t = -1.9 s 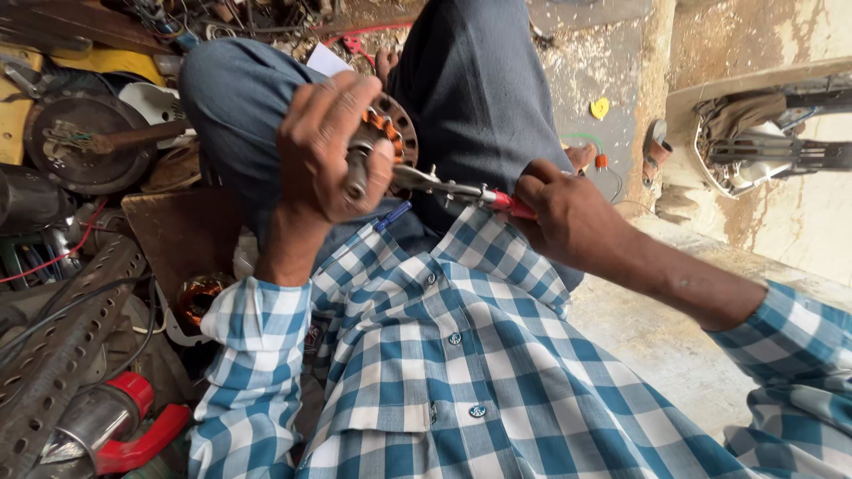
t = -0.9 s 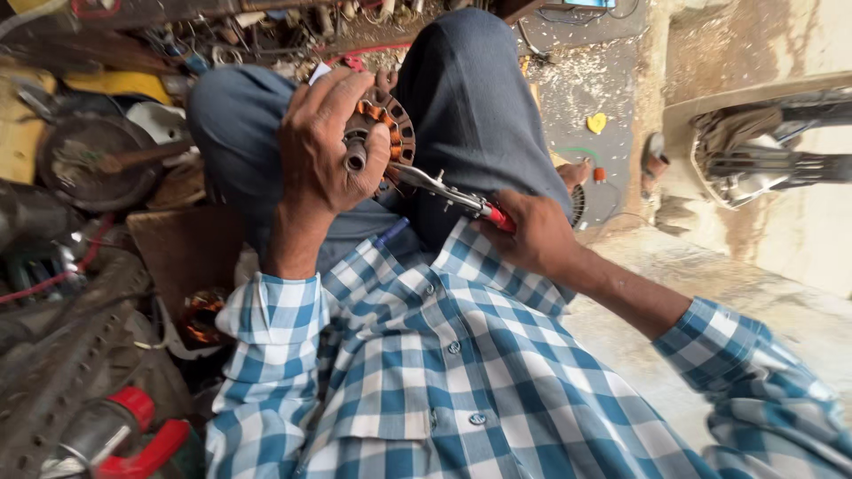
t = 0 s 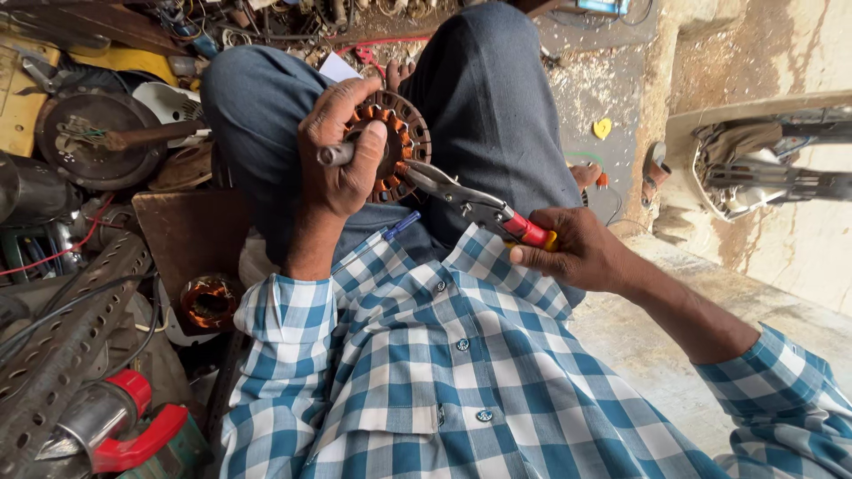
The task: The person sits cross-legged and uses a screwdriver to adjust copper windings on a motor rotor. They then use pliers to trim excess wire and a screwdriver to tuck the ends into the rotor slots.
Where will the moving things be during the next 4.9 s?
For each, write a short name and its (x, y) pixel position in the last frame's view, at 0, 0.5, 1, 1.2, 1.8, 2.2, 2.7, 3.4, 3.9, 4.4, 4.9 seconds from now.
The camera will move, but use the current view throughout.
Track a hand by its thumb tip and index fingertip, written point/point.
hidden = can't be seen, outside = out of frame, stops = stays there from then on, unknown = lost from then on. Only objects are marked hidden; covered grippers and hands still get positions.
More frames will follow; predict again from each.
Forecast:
motor rotor with copper windings and shaft: (373, 148) (372, 150) (373, 146) (367, 143) (372, 145) (375, 145) (370, 146) (377, 137) (386, 126) (368, 129) (382, 143)
metal snips with red and yellow handles: (493, 216) (492, 215) (545, 194) (539, 210) (507, 214) (512, 213) (490, 214) (480, 207) (479, 205) (484, 204) (499, 188)
left hand: (379, 125)/(376, 79) (358, 121)/(376, 93) (383, 129)/(367, 82) (379, 126)/(359, 75) (391, 129)/(369, 75) (398, 131)/(379, 76) (385, 131)/(376, 77) (395, 120)/(385, 67) (403, 103)/(397, 67) (380, 112)/(372, 49) (387, 104)/(396, 67)
right hand: (513, 260)/(520, 247) (505, 238)/(520, 208) (542, 245)/(548, 246) (557, 276)/(543, 272) (548, 275)/(532, 246) (560, 272)/(547, 244) (522, 269)/(523, 244) (494, 255)/(497, 240) (481, 246)/(500, 227) (497, 254)/(511, 234) (501, 228)/(511, 199)

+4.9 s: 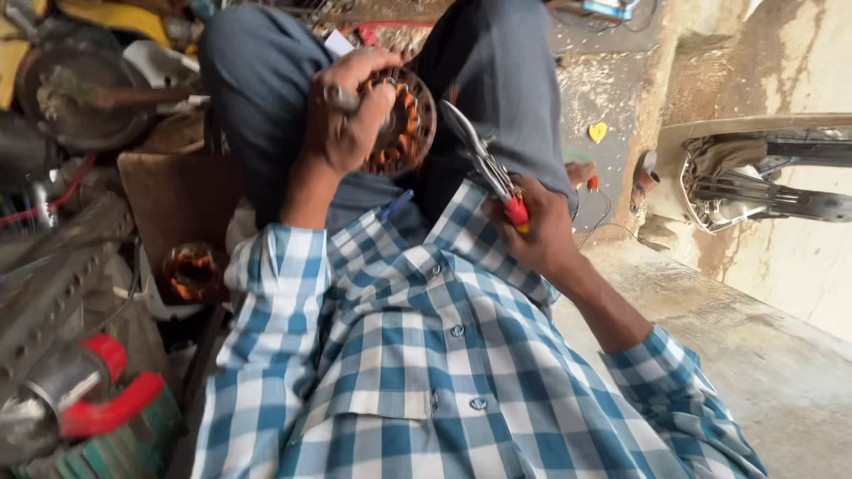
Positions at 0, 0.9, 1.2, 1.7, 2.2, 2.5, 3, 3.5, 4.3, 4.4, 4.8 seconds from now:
motor rotor with copper windings and shaft: (383, 117) (329, 109) (333, 106) (321, 107) (347, 106) (322, 101) (327, 126) (354, 143) (362, 137) (371, 141) (381, 126)
metal snips with red and yellow handles: (495, 176) outside outside outside (496, 179) (560, 122) (535, 210) (497, 225) (481, 209) (484, 211) (471, 199)
left hand: (393, 76)/(404, 41) (323, 81)/(326, 36) (322, 81)/(327, 35) (302, 75)/(317, 31) (352, 87)/(341, 35) (323, 79)/(312, 16) (330, 107)/(320, 45) (377, 132)/(358, 67) (380, 136)/(358, 73) (387, 144)/(367, 77) (398, 118)/(382, 64)
right hand: (494, 216)/(506, 188) outside outside (636, 48)/(619, 33) (539, 267)/(523, 246) (568, 247)/(545, 203) (561, 275)/(540, 248) (526, 278)/(508, 247) (507, 260)/(515, 225) (507, 259)/(511, 221) (475, 233)/(496, 209)

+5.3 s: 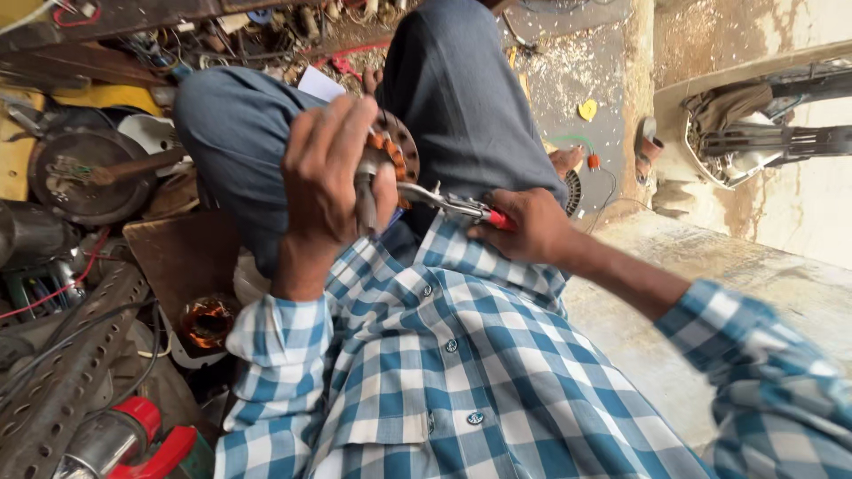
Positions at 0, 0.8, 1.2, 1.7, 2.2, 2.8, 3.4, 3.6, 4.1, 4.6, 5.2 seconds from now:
motor rotor with copper windings and shaft: (370, 160) (365, 129) (378, 157) (360, 154) (348, 157) (362, 158) (356, 141) (354, 154) (350, 152) (354, 148) (262, 160)
metal snips with red and yellow handles: (471, 210) (459, 187) (475, 205) (474, 201) (465, 194) (463, 193) (462, 197) (475, 204) (471, 203) (482, 203) (541, 30)
left hand: (382, 152)/(365, 99) (383, 106)/(358, 91) (391, 146)/(375, 90) (373, 141)/(359, 99) (364, 151)/(344, 90) (375, 139)/(353, 90) (360, 123)/(349, 97) (371, 137)/(349, 82) (357, 136)/(336, 82) (366, 130)/(342, 78) (223, 139)/(249, 95)
right hand: (472, 236)/(488, 213) (465, 224)/(481, 202) (473, 226)/(488, 211) (487, 232)/(520, 216) (485, 225)/(498, 193) (484, 228)/(488, 205) (487, 224)/(488, 190) (502, 235)/(490, 203) (514, 223)/(494, 177) (512, 233)/(501, 200) (535, 66)/(530, 75)

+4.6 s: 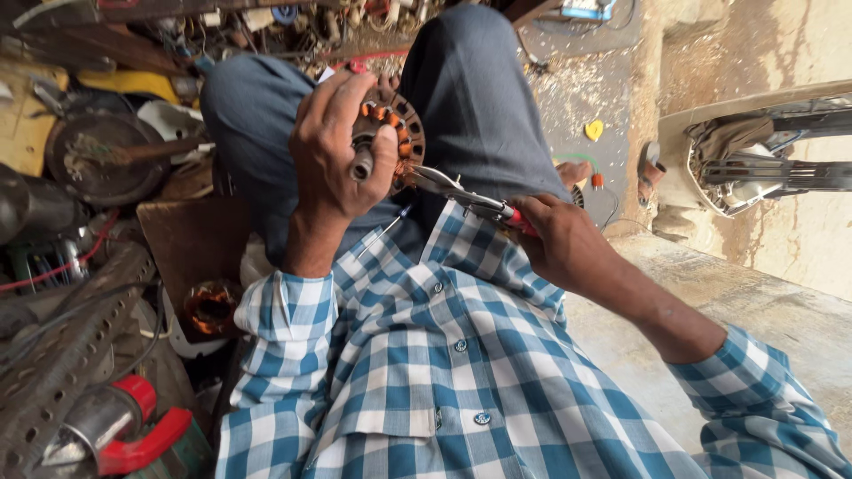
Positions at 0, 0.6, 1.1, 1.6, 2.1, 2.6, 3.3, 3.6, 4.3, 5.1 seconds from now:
motor rotor with copper windings and shaft: (373, 142) (281, 148) (293, 160) (305, 156) (318, 150) (309, 156) (343, 166) (351, 163) (361, 168) (359, 174)
metal snips with red and yellow handles: (490, 208) (557, 45) outside outside outside hidden hidden hidden hidden hidden
small orange-handled scissors: hidden outside outside hidden hidden hidden (457, 248) (454, 238) (441, 222) (427, 232)
left hand: (386, 126)/(367, 75) (247, 125)/(274, 86) (264, 138)/(286, 95) (282, 137)/(295, 95) (326, 141)/(305, 87) (316, 147)/(298, 88) (340, 155)/(338, 92) (355, 153)/(350, 93) (377, 168)/(369, 101) (373, 176)/(368, 115)
right hand: (518, 238)/(509, 205) (549, 78)/(544, 87) outside (399, 54)/(383, 35) (410, 114)/(391, 95) (419, 79)/(397, 54) (510, 288)/(441, 257) (501, 273)/(437, 245) (488, 242)/(419, 239) (458, 261)/(406, 247)

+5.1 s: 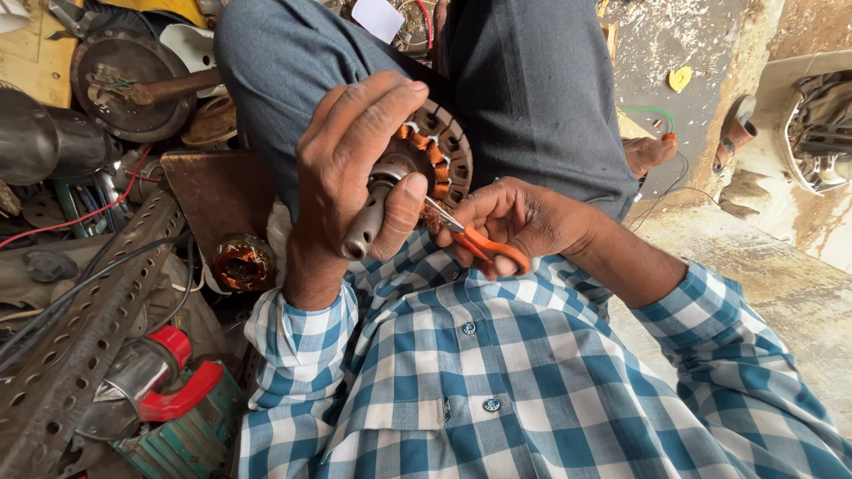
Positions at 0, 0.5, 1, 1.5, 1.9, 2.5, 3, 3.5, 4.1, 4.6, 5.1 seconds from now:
motor rotor with copper windings and shaft: (398, 169) (329, 208) (323, 206) (327, 204) (337, 198) (340, 195) (341, 193) stops
small orange-handled scissors: (473, 239) (396, 251) (380, 242) (380, 242) (382, 241) (388, 239) stops
left hand: (415, 175)/(416, 90) (337, 209)/(329, 142) (327, 211)/(317, 147) (337, 216)/(319, 145) (391, 261)/(352, 230) (397, 246)/(366, 224) (397, 239)/(373, 225) stops
right hand: (505, 270)/(446, 242) (437, 278)/(395, 262) (430, 254)/(389, 249) (429, 248)/(388, 245) (435, 247)/(392, 242) (436, 254)/(397, 239) (436, 257)/(395, 238) stops

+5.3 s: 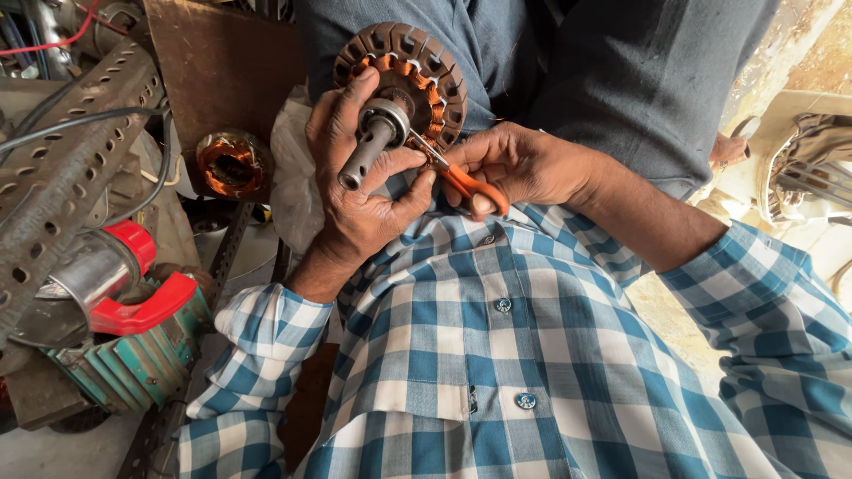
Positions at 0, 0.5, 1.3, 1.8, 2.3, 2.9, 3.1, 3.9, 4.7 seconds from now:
motor rotor with copper windings and shaft: (393, 102) (393, 98) (392, 101) (391, 108) (389, 109) (392, 105) (391, 105) (392, 105) (378, 72)
small orange-handled scissors: (457, 174) (460, 174) (453, 178) (456, 181) (453, 182) (451, 184) (452, 182) (452, 183) (478, 193)
left hand: (430, 171)/(421, 162) (433, 169)/(409, 154) (417, 159)/(410, 153) (418, 169)/(395, 153) (420, 160)/(407, 152) (412, 164)/(409, 158) (415, 165)/(409, 160) (410, 166)/(403, 163) (403, 37)/outside
right hand: (476, 212)/(432, 181) (480, 209)/(432, 179) (469, 216)/(427, 179) (481, 216)/(428, 183) (476, 218)/(428, 181) (470, 221)/(427, 185) (471, 219)/(424, 182) (476, 220)/(427, 188) (495, 211)/(469, 171)

